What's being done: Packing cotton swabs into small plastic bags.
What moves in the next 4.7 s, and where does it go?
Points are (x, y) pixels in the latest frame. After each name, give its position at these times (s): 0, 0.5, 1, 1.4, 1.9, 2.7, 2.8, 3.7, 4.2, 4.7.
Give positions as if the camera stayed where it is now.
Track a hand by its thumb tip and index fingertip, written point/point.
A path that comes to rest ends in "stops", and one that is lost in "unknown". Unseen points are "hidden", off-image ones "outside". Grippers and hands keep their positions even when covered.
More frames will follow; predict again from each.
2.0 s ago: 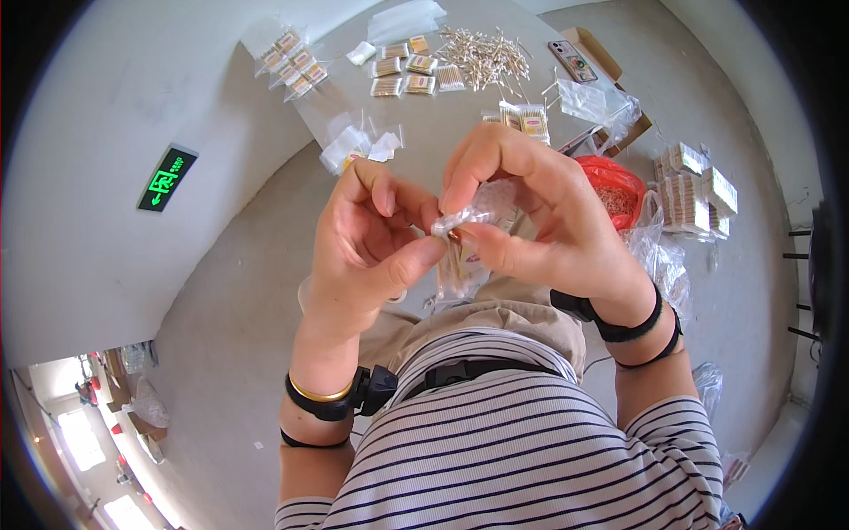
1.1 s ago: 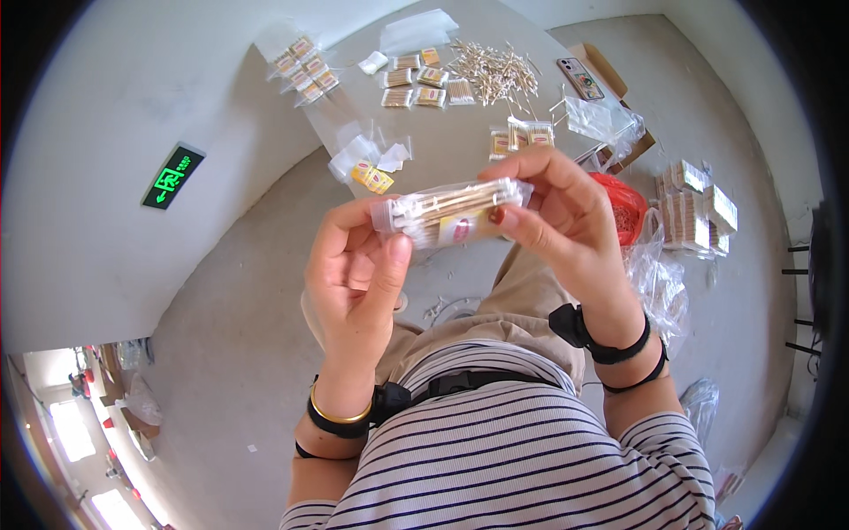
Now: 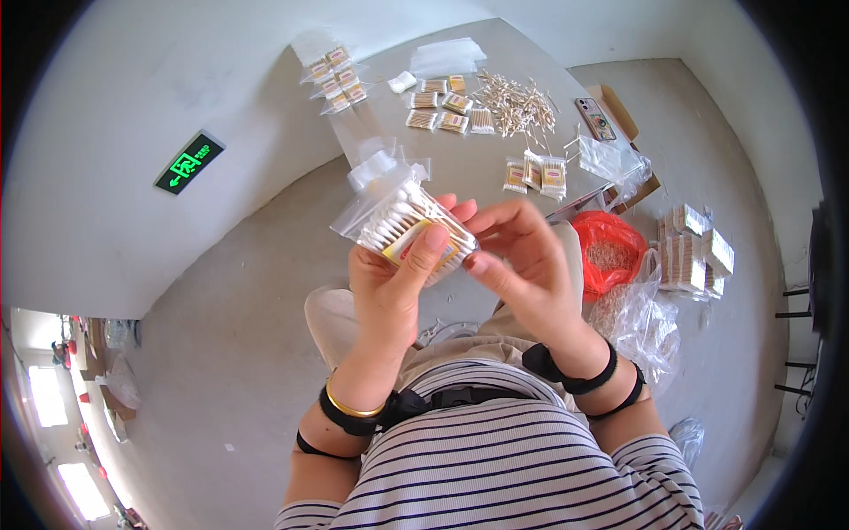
clear bag of cotton swabs: (413, 229) (433, 271) (420, 270) (405, 279) (420, 298) (408, 268) (407, 268) (408, 284) (409, 300) (405, 285)
left hand: (439, 230)/(441, 199) (462, 275)/(470, 245) (434, 280)/(454, 236) (418, 295)/(428, 250) (449, 321)/(434, 280) (402, 279)/(424, 239) (407, 279)/(429, 241) (416, 306)/(423, 259) (436, 318)/(427, 277) (427, 293)/(423, 257)
right hand: (471, 257)/(479, 224) (465, 220)/(467, 206) (457, 206)/(456, 202) (434, 278)/(440, 235) (471, 295)/(439, 248) (480, 280)/(460, 249) (476, 284)/(456, 251) (468, 283)/(451, 242) (455, 277)/(438, 246) (444, 264)/(438, 242)

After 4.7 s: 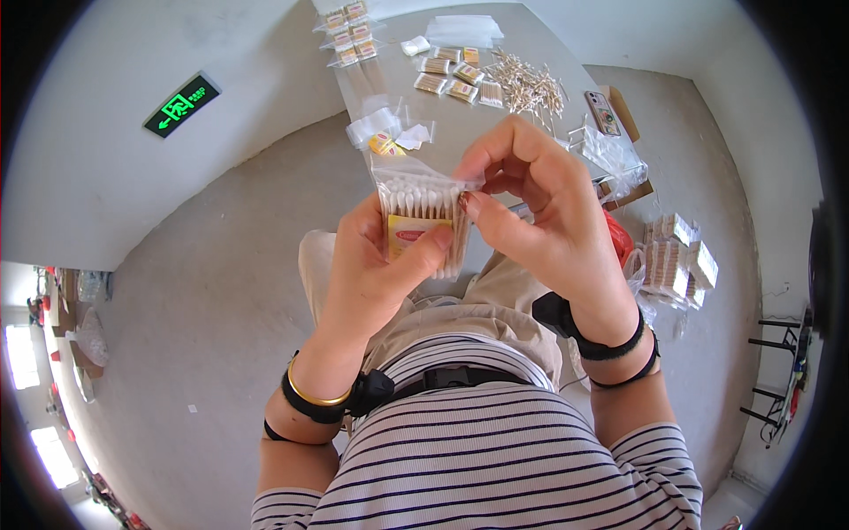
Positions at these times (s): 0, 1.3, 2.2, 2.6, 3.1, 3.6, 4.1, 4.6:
clear bag of cotton swabs: (423, 221) (414, 220) (403, 229) (393, 223) (406, 225) (409, 218) (411, 220) (423, 228)
left hand: (446, 234)/(443, 198) (423, 229)/(432, 188) (442, 246)/(426, 205) (430, 235)/(414, 199) (444, 233)/(433, 196) (446, 230)/(436, 200) (444, 240)/(432, 204) (462, 253)/(446, 216)
right hand: (474, 201)/(469, 177) (459, 206)/(454, 175) (457, 221)/(457, 188) (461, 210)/(449, 176) (457, 199)/(443, 165) (460, 205)/(447, 179) (458, 223)/(435, 186) (473, 220)/(463, 200)

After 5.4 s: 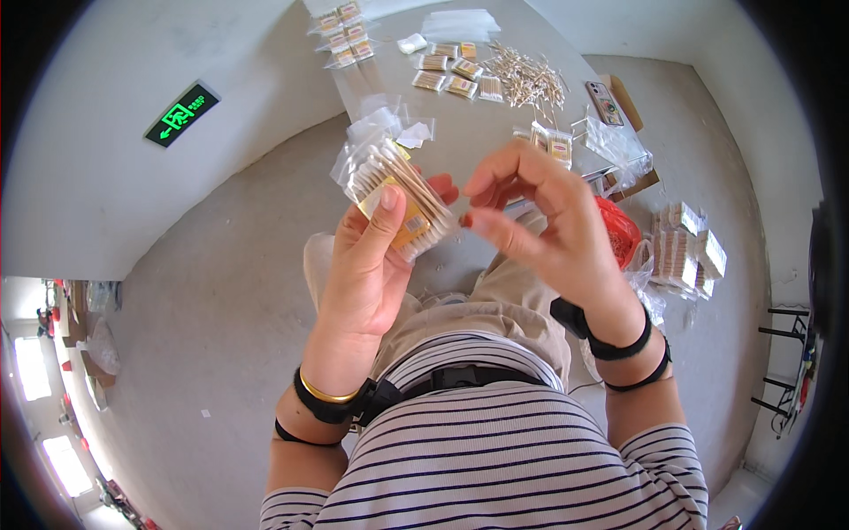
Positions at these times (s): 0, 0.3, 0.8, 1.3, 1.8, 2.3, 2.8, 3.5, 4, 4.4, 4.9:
clear bag of cotton swabs: (397, 201) (385, 193) (403, 193) (405, 197) (398, 215) (403, 198) (410, 192) (411, 199) (416, 209) (424, 219) (429, 222)
left hand: (393, 192)/(423, 175) (379, 193)/(395, 158) (362, 213)/(317, 183) (347, 231)/(315, 170) (335, 246)/(311, 195) (335, 214)/(324, 160) (357, 199)/(336, 181) (353, 215)/(336, 174) (371, 218)/(359, 182) (381, 217)/(374, 197) (371, 212)/(362, 192)
right hand: (472, 219)/(476, 187) (438, 234)/(444, 193) (461, 201)/(462, 160) (467, 193)/(459, 151) (461, 218)/(463, 174) (468, 208)/(474, 167) (478, 198)/(476, 157) (473, 200)/(470, 160) (434, 210)/(444, 182) (443, 211)/(450, 188) (452, 210)/(451, 189)

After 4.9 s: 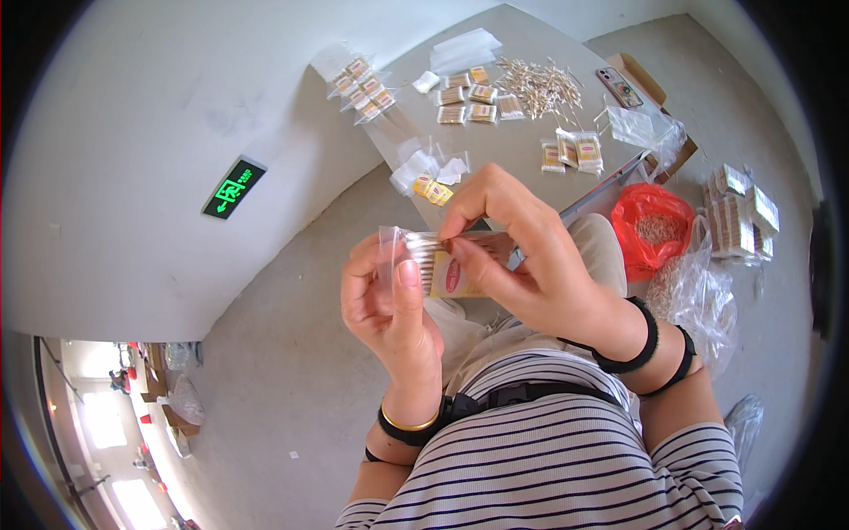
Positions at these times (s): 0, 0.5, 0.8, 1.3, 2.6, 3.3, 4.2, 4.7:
clear bag of cotton swabs: (447, 265) (449, 273) (454, 270) (422, 267) (451, 265) (473, 216) (460, 236) (469, 250)
left hand: (398, 266)/(390, 250) (403, 258)/(393, 247) (425, 260)/(411, 254) (370, 246)/(369, 240) (440, 221)/(424, 214) (496, 264)/(472, 227) (468, 267)/(450, 238) (461, 255)/(458, 243)
right hand: (465, 251)/(457, 235) (470, 263)/(472, 242) (464, 258)/(466, 241) (467, 285)/(464, 244) (494, 245)/(486, 203) (505, 191)/(509, 177) (490, 230)/(477, 205) (481, 242)/(473, 233)

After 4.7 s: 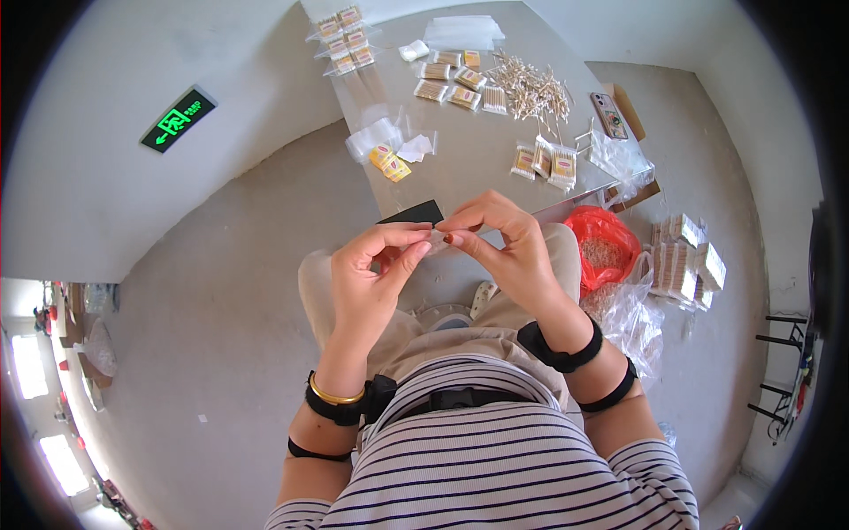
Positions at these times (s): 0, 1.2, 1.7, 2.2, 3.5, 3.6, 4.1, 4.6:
clear bag of cotton swabs: (435, 245) (435, 236) (433, 239) (434, 238) (456, 295) (458, 310) (461, 338) (461, 343)
left hand: (424, 249)/(423, 234) (426, 226)/(424, 232) (430, 230)/(423, 235) (436, 231)/(428, 228) (478, 304)/(489, 274) (481, 312)/(493, 284) (500, 354)/(504, 318) (503, 373)/(500, 321)
right hand: (451, 240)/(444, 228) (440, 222)/(446, 224) (443, 229)/(450, 231) (441, 226)/(447, 228) (452, 306)/(447, 276) (455, 306)/(447, 295) (456, 312)/(447, 306) (451, 321)/(441, 317)

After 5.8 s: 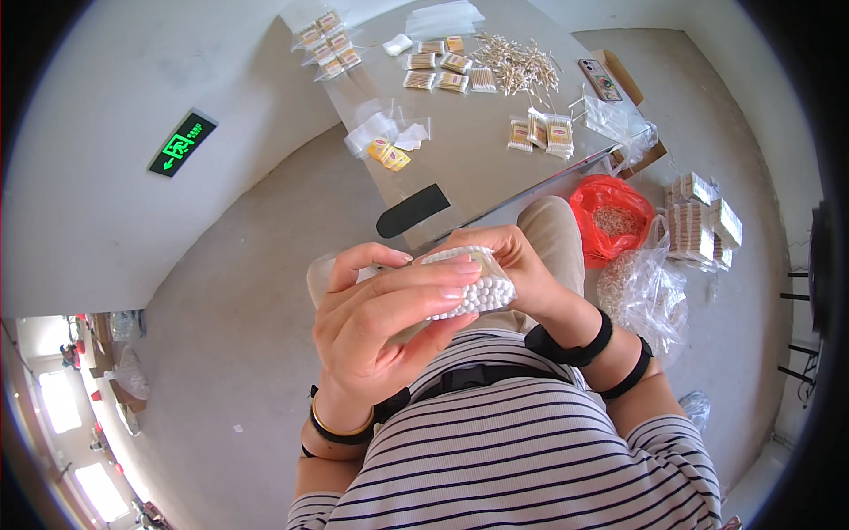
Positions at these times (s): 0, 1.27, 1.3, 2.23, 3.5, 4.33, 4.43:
clear bag of cotton swabs: (467, 284) (469, 287) (468, 287) (466, 287) (455, 291) (415, 255) (416, 253)
left hand: (474, 307)/(453, 291) (478, 319)/(445, 290) (477, 320)/(443, 291) (474, 324)/(423, 308) (461, 318)/(409, 306) (372, 248)/(361, 226) (374, 249)/(363, 228)
right hand: (448, 273)/(425, 264) (449, 280)/(425, 266) (449, 280)/(425, 266) (444, 279)/(420, 263) (444, 283)/(420, 272) (445, 305)/(427, 303) (445, 306)/(427, 304)

